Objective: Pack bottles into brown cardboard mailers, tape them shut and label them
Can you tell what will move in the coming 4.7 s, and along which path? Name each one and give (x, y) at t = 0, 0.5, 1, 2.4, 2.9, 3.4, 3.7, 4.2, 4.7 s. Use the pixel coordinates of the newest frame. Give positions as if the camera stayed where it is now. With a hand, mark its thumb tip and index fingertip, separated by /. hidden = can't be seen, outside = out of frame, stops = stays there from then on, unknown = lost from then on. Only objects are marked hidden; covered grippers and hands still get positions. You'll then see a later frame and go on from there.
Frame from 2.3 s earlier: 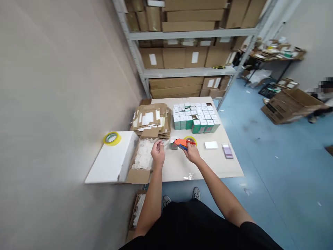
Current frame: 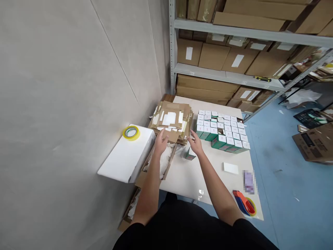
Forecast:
brown cardboard mailer with white labels: (170, 119) (170, 118) (172, 119) (187, 108) (171, 112) (155, 93) (170, 97) (203, 112) (232, 132)
left hand: (168, 135)/(166, 128) (163, 125)/(162, 120) (160, 123)/(161, 121) (171, 125)/(170, 119) (160, 129)/(157, 124) (142, 119)/(140, 114) (150, 119)/(149, 114) (183, 132)/(182, 120) (213, 152)/(210, 138)
right hand: (188, 137)/(190, 129) (175, 127)/(176, 122) (175, 133)/(174, 127) (192, 129)/(195, 124) (186, 136)/(188, 134) (180, 130)/(182, 128) (181, 119)/(185, 113) (220, 137)/(223, 128) (260, 167)/(260, 156)

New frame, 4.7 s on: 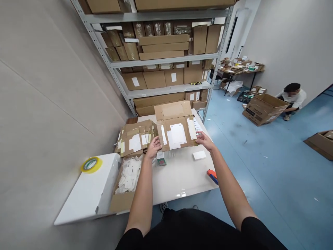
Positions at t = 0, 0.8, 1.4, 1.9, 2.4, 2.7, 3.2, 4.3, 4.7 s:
brown cardboard mailer with white labels: (176, 126) (177, 158) (178, 159) (189, 168) (186, 169) (181, 167) stops
left hand: (163, 146)/(160, 137) (168, 169)/(167, 161) (180, 167)/(175, 160) (175, 153)/(168, 150) unknown
right hand: (196, 141)/(196, 134) (190, 172)/(190, 166) (186, 176)/(184, 170) (202, 172)/(199, 170) (200, 168)/(198, 164) (193, 165)/(193, 161) (193, 164)/(192, 160) (191, 170)/(192, 163) (190, 172)/(192, 161)

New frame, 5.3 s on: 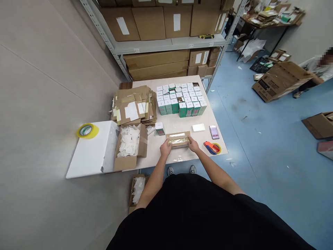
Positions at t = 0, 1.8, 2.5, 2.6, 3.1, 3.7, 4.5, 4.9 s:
orange and blue tape dispenser: (212, 148) (213, 145) (191, 129) (191, 129) (192, 130) (187, 134) (186, 134) (184, 136)
brown cardboard mailer with white labels: (178, 140) (180, 139) (179, 139) (178, 139) (178, 140) (176, 144) (174, 144) (172, 146)
left hand: (171, 143)/(169, 138) (171, 143)/(168, 139) (171, 139)/(170, 139) (170, 138)/(168, 138) (171, 138)/(168, 137) (167, 140)/(164, 139) (166, 140)/(163, 139) (163, 143)/(160, 141)
right hand: (188, 142)/(188, 135) (212, 144)/(210, 144) (189, 132)/(190, 129) (189, 132)/(190, 129) (190, 133)/(191, 132) (186, 136)/(187, 134) (185, 136)/(186, 134) (182, 138)/(183, 138)

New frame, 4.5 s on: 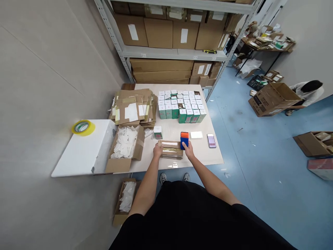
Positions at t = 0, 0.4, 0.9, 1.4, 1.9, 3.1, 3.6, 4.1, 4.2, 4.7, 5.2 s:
orange and blue tape dispenser: (184, 140) (181, 142) (192, 144) (184, 148) (188, 150) (187, 152) (185, 151) (184, 149) (184, 150) (180, 150) (179, 150)
brown cardboard mailer with white labels: (171, 149) (169, 152) (178, 153) stops
left hand: (163, 145)/(160, 144) (159, 147)/(156, 146) (171, 148)/(168, 147) unknown
right hand: (183, 142)/(184, 141) (180, 144)/(181, 144) (191, 146)/(192, 145) (183, 153)/(183, 149) (186, 156)/(185, 151) (185, 158)/(184, 152) unknown

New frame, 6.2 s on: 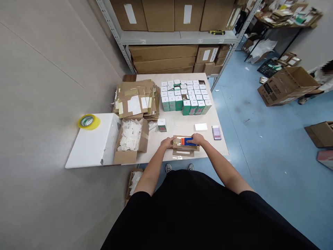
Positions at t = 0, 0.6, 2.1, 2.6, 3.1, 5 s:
orange and blue tape dispenser: (188, 142) (214, 142) (216, 146) stops
brown cardboard mailer with white labels: (184, 145) (185, 144) (187, 143) (187, 143) (186, 143) (185, 135)
right hand: (186, 143)/(192, 142) (212, 143)/(218, 142) (214, 148)/(215, 148) (203, 144)/(201, 141) (193, 144)/(193, 143) (192, 147)/(195, 139)

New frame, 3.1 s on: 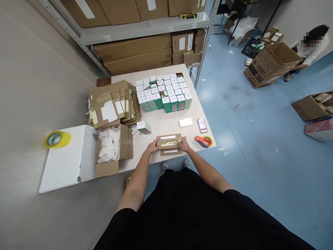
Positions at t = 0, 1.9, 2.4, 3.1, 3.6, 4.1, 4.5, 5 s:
brown cardboard mailer with white labels: (170, 144) (169, 135) (167, 134) (169, 137) (172, 138) (166, 144) (148, 152) (137, 161)
right hand: (179, 142)/(179, 141) (178, 146)/(181, 137) (175, 134)/(175, 130) (178, 143)/(176, 134) (177, 136)/(174, 129) (170, 138)/(167, 135) (145, 146)/(140, 139) (117, 152)/(109, 147)

